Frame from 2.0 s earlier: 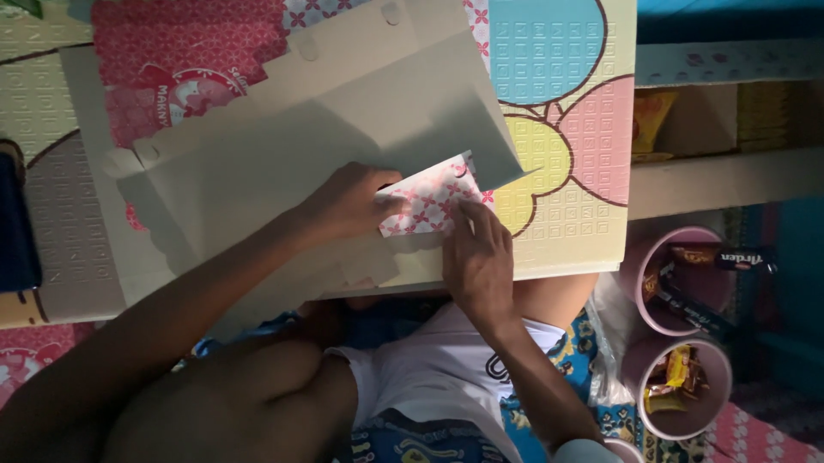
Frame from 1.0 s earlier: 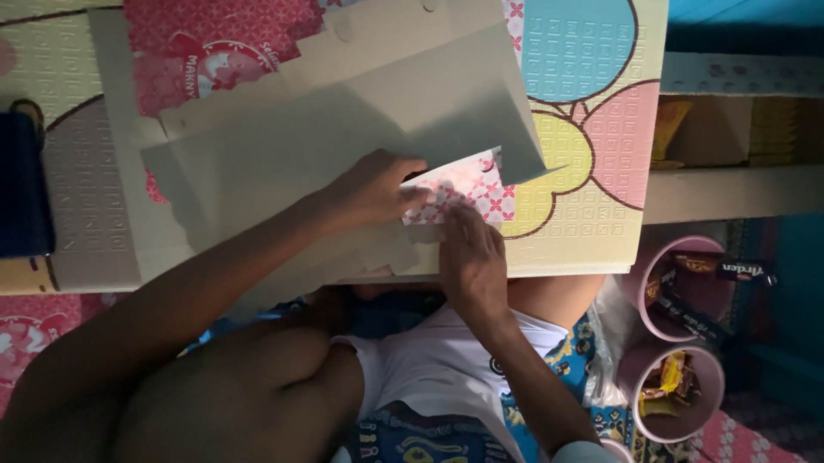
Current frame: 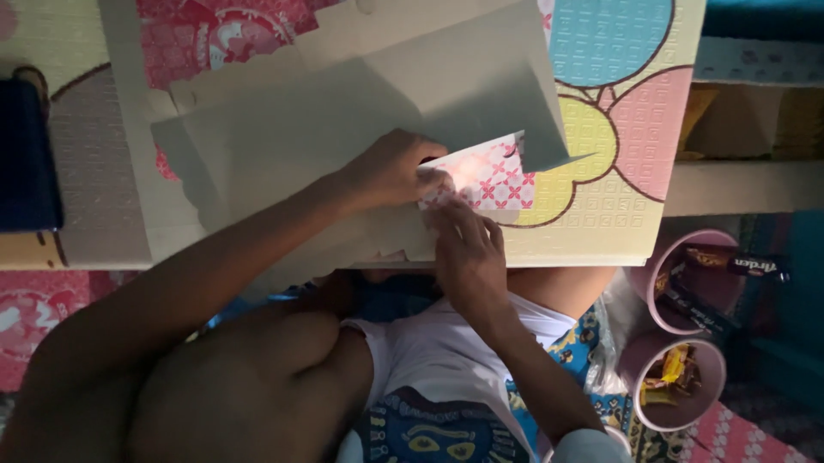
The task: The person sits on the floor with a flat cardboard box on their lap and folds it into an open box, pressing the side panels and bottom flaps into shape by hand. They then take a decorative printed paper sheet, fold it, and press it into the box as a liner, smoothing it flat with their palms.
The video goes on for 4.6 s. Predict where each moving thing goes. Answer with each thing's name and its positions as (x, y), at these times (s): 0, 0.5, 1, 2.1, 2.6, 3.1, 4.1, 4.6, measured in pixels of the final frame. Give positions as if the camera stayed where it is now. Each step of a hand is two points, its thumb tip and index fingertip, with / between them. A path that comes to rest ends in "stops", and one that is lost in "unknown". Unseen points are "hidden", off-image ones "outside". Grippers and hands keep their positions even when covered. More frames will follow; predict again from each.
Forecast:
left hand: (442, 182)/(438, 176) (441, 177)/(436, 177) (438, 181)/(428, 179) (445, 184)/(433, 185) (448, 188)/(431, 193) (456, 187)/(435, 194) (445, 187)/(435, 188) (445, 186)/(444, 177)
right hand: (442, 239)/(432, 211) (440, 248)/(425, 211) (451, 244)/(435, 204) (480, 236)/(470, 198) (493, 232)/(488, 195) (505, 229)/(502, 189) (478, 237)/(468, 204) (469, 239)/(452, 207)

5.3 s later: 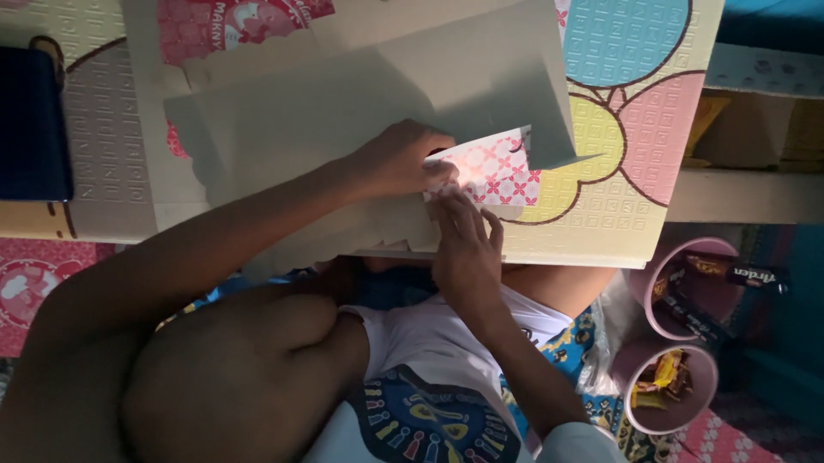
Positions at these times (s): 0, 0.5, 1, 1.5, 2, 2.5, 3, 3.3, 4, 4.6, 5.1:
flat cardboard box blank with pink floral print: (380, 122) (382, 125) (379, 128) (377, 128) (381, 129) (379, 128) (376, 128) (384, 128) (386, 123) (477, 162) (469, 151)
left hand: (446, 168)/(456, 149) (445, 170)/(456, 151) (444, 170)/(444, 165) (446, 172)/(434, 171) (444, 170)/(429, 176) (444, 167)/(430, 178) (447, 168)/(432, 173) (455, 175)/(427, 174) (459, 189)/(445, 152) (422, 181)/(429, 145) (433, 166)/(437, 144)
right hand: (446, 234)/(432, 199) (455, 232)/(446, 198) (468, 225)/(456, 195) (482, 226)/(469, 193) (499, 223)/(489, 187) (506, 217)/(500, 177) (505, 216)/(504, 177) (501, 210)/(521, 164) (480, 185)/(498, 190) (598, 171)/(614, 152) (578, 60)/(565, 49)

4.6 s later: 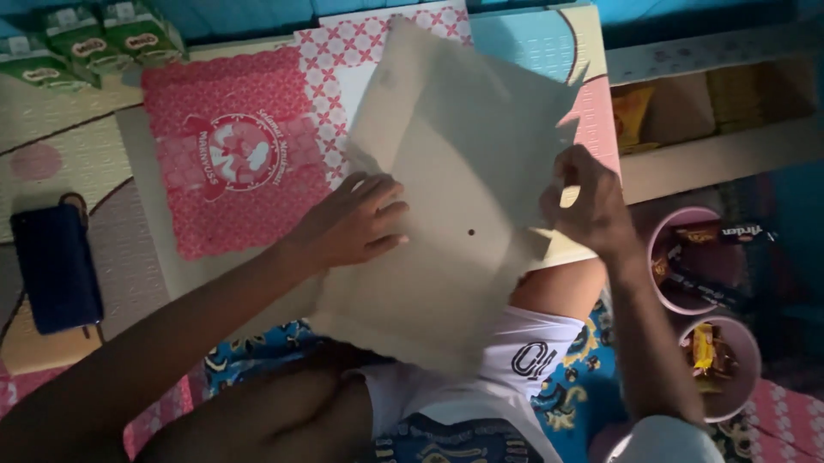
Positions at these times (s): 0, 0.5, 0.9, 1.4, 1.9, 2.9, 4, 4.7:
flat cardboard box blank with pink floral print: (444, 212) (431, 206) (442, 200) (494, 185) (422, 237) (409, 232) (420, 242) (421, 245)
left hand: (402, 240)/(400, 209) (406, 225)/(405, 206) (390, 210)/(392, 165) (296, 171)/(285, 120) (293, 166)/(290, 133) (373, 227)/(376, 191) (401, 241)/(388, 193) (425, 246)/(404, 194)
right hand: (550, 193)/(556, 174) (493, 116)/(479, 111) (501, 107)/(485, 38) (598, 100)/(599, 72) (430, 141)/(400, 122) (391, 125)/(371, 106) (408, 169)/(397, 157) (426, 162)/(419, 155)

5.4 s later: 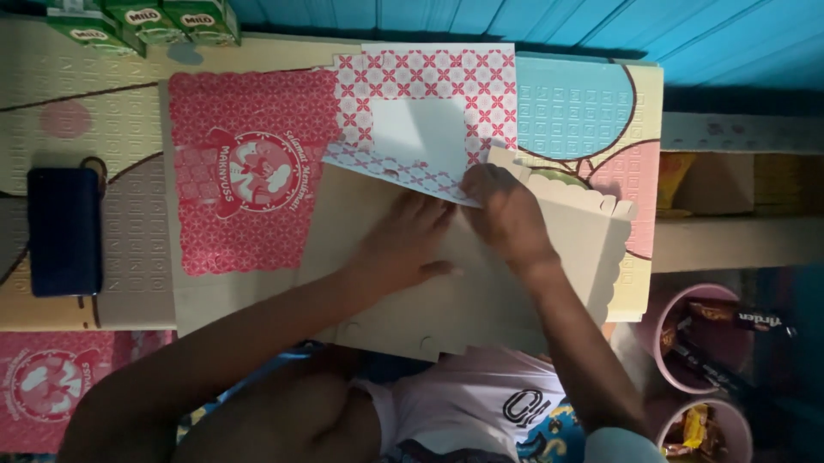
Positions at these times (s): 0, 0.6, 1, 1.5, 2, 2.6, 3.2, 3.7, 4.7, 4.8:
flat cardboard box blank with pink floral print: (461, 255) (451, 253) (452, 252) (445, 253) (443, 251) (445, 252) (448, 256) (450, 255) (450, 250) (452, 248)
left hand: (451, 272)/(455, 208) (394, 204)/(407, 177) (386, 198)/(397, 178) (381, 204)/(390, 181) (378, 203)/(383, 179) (383, 204)/(377, 177) (380, 208)/(378, 177) (382, 208)/(382, 177) (386, 202)/(392, 168) (386, 202)/(391, 166)
right hand: (466, 206)/(466, 186) (441, 213)/(454, 194) (431, 212)/(448, 179) (418, 219)/(429, 179) (395, 206)/(402, 172) (388, 204)/(386, 167) (373, 215)/(377, 166) (412, 210)/(410, 174) (469, 189)/(467, 172) (487, 166)/(482, 156)

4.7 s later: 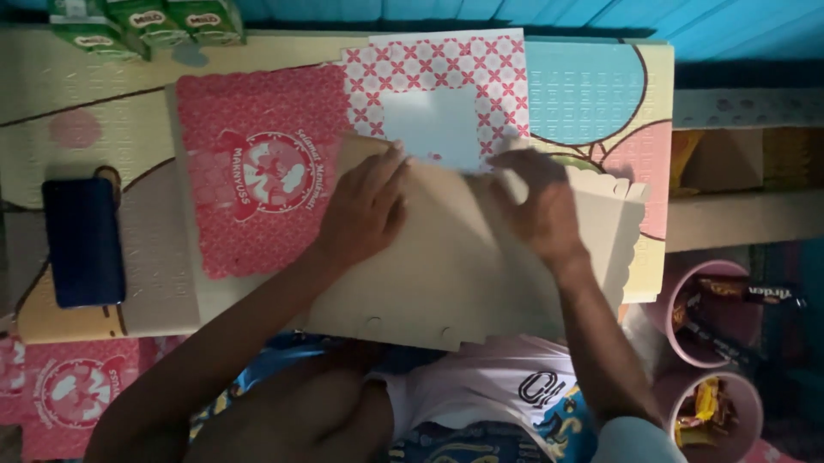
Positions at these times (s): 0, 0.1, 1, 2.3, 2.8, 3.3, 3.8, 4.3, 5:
flat cardboard box blank with pink floral print: (474, 242) (475, 239) (473, 241) (471, 244) (471, 246) (473, 236) (474, 237) (475, 250) (449, 179)
left hand: (406, 197)/(411, 162) (406, 197)/(410, 160) (398, 199)/(401, 169) (405, 209)/(405, 201) (407, 209)/(404, 200) (402, 202)/(405, 193) (417, 200)/(403, 199) (429, 202)/(423, 190) (466, 262)/(477, 230)
right hand: (490, 179)/(488, 163) (508, 155)/(502, 145) (457, 167)/(454, 129) (450, 163)/(449, 158) (450, 190)/(443, 173) (526, 128)/(537, 113) (540, 154)/(533, 149) (559, 187)/(566, 180) (553, 203)/(555, 195)

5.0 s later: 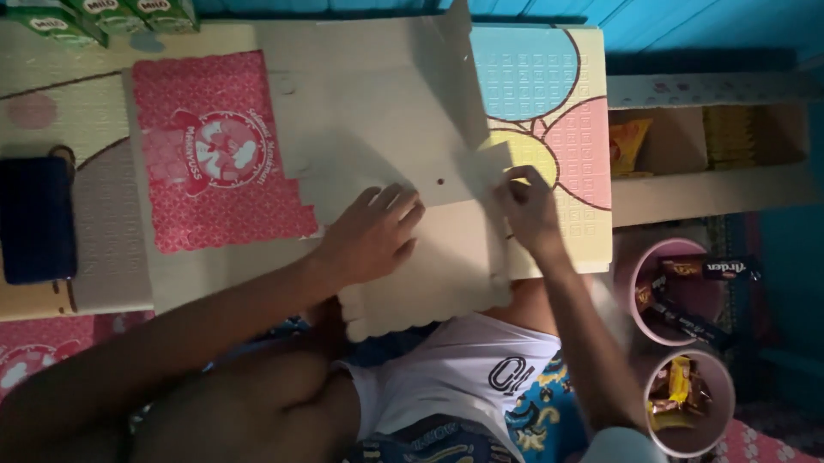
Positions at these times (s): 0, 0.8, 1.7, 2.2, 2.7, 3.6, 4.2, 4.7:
flat cardboard box blank with pink floral print: (397, 165) (387, 173) (384, 182) (382, 184) (384, 181) (382, 179) stops
left hand: (412, 239)/(421, 209) (452, 217)/(450, 200) (442, 234)/(444, 213) (446, 234)/(450, 217) (444, 234)/(450, 220) (446, 195)/(423, 187) (427, 194)/(422, 185) (430, 193)/(421, 183)
right hand: (500, 188)/(502, 181) (484, 213)/(495, 192) (465, 207)/(463, 195) (478, 209)/(485, 200) (476, 205)/(479, 203) (441, 219)/(445, 202) (435, 208)/(453, 194) (439, 209)/(452, 198)

